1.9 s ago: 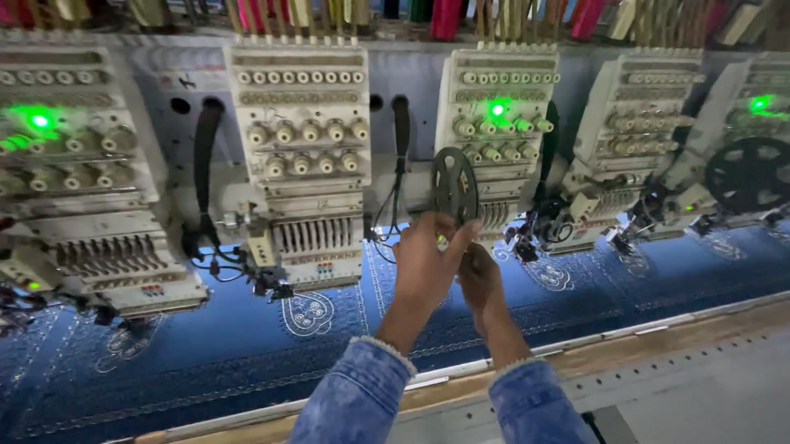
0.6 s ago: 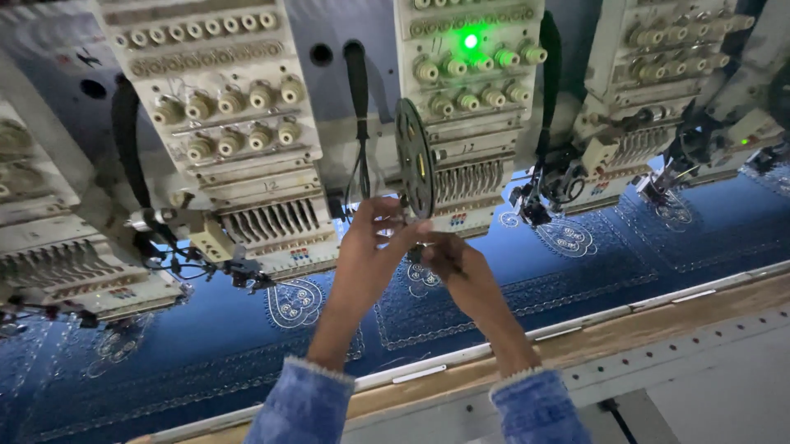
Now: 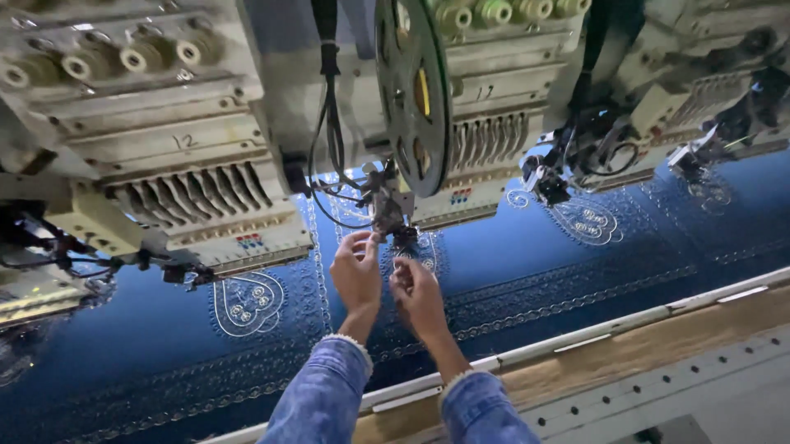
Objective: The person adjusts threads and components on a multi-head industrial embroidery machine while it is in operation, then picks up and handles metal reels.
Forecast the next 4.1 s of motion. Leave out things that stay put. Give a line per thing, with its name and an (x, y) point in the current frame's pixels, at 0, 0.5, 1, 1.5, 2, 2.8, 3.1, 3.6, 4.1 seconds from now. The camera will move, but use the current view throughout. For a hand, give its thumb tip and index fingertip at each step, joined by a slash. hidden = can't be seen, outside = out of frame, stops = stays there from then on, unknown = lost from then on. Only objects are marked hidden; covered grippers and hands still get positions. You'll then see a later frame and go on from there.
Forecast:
left hand: (377, 237)/(371, 234) (359, 248)/(356, 253) (328, 307)/(321, 286) outside/(145, 443) outside outside outside (27, 346)/(37, 330) (126, 312)/(127, 307)
right hand: (390, 276)/(393, 259) (375, 283)/(369, 250) (340, 310)/(343, 285) (204, 407)/(267, 379) (231, 421)/(284, 412) (214, 437)/(276, 423) (224, 426)/(262, 427) (253, 427)/(270, 408) (268, 424)/(275, 397)

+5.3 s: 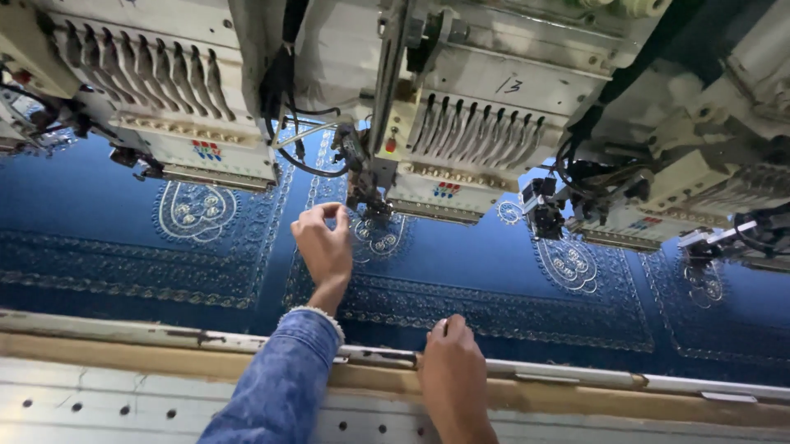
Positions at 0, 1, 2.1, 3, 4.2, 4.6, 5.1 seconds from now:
left hand: (343, 207)/(342, 208) (367, 273)/(338, 238) outside/(476, 416) unknown
right hand: (431, 340)/(442, 324) (373, 263)/(380, 242) outside unknown

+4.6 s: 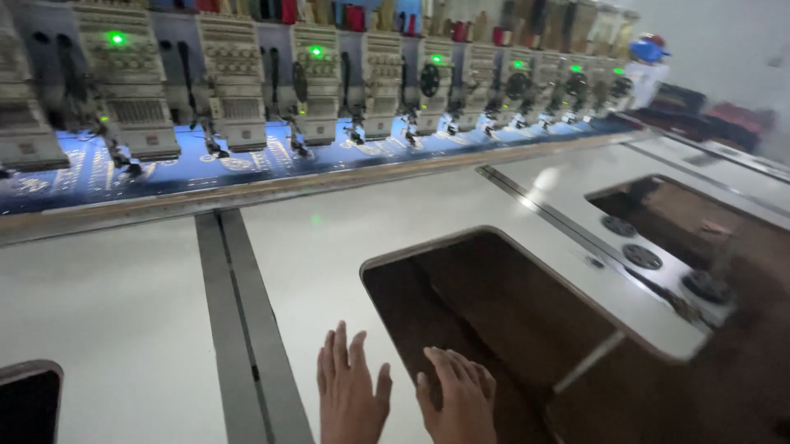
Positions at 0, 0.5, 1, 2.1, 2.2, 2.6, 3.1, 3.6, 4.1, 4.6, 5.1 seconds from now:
left hand: (384, 365)/(361, 333) (392, 374)/(364, 345) (386, 303)/(360, 286) (340, 151)/(329, 147) (334, 150)/(323, 146) (312, 152)/(303, 150) (303, 145)/(301, 144) (299, 145)/(302, 143) (307, 148)/(307, 144) (307, 144)/(306, 146) (334, 163)/(319, 157)
right hand: (421, 376)/(426, 351) (429, 367)/(427, 342) (404, 301)/(400, 281) (350, 155)/(349, 150) (345, 152)/(346, 149) (324, 149)/(325, 148) (313, 155)/(309, 148) (313, 153)/(309, 147) (319, 158)/(312, 152) (319, 155)/(314, 150) (342, 152)/(342, 148)

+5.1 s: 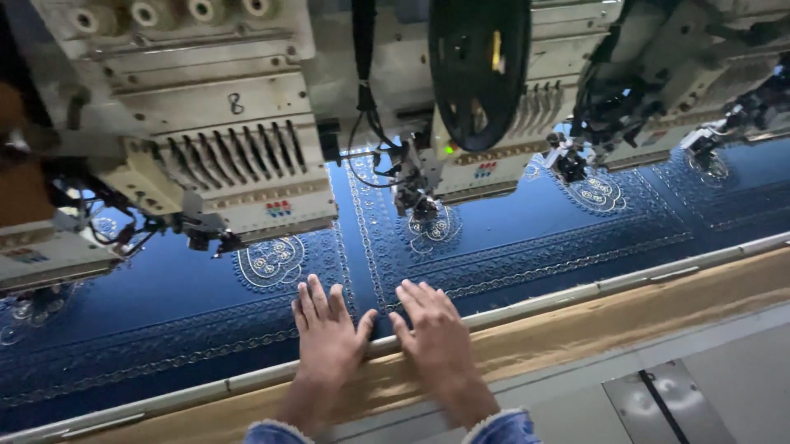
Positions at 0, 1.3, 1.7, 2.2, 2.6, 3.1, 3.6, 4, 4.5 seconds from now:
left hand: (373, 313)/(337, 289) (360, 293)/(360, 260) (355, 282)/(358, 271) (353, 284)/(345, 277) (350, 312)/(355, 278) (471, 249)/(472, 253) (506, 229)/(493, 228) (511, 223)/(509, 227) (457, 281)/(461, 289)
right hand: (392, 317)/(397, 288) (363, 275)/(364, 246) (396, 271)/(381, 259) (404, 276)/(382, 259) (385, 286)/(374, 268) (506, 265)/(525, 249) (516, 271)/(531, 247) (516, 271)/(530, 246) (516, 230)/(514, 236)

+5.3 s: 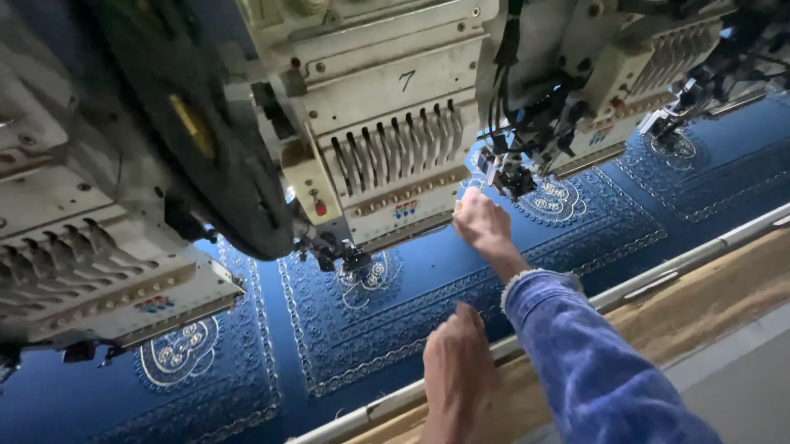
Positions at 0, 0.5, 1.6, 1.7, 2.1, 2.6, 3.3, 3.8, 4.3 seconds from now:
short loose thread piece: hidden hidden (472, 230) (478, 256) (465, 381) hidden hidden hidden hidden
left hand: (468, 336)/(474, 332) (467, 337)/(476, 336) (470, 331)/(477, 337) (460, 329)/(469, 320) (456, 373)/(468, 404) outside outside outside outside
right hand: (462, 200)/(466, 211) (460, 201)/(474, 192) (477, 248)/(468, 247) (478, 269)/(471, 272) (478, 388)/(471, 388) outside/(348, 414) outside/(226, 414) outside/(188, 433) outside/(167, 441)

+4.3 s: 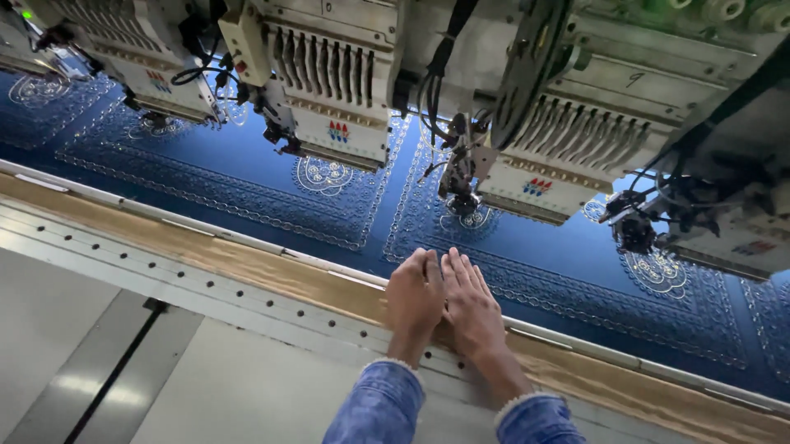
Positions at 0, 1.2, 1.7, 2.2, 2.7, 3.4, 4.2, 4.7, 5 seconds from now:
left hand: (433, 253)/(434, 273) (381, 241)/(390, 238) (386, 249)/(379, 248) (364, 222)/(362, 234) (375, 222)/(378, 212) (368, 256)/(364, 256) (362, 230)/(357, 245) (347, 251)/(347, 254) (347, 258)/(347, 259)
right hand: (436, 301)/(443, 258) (467, 315)/(478, 295) (465, 313)/(473, 291) (452, 297)/(460, 298) (430, 296)/(454, 303) (426, 298)/(445, 322) (429, 303)/(457, 299) (432, 307)/(462, 299) (435, 303)/(462, 300)

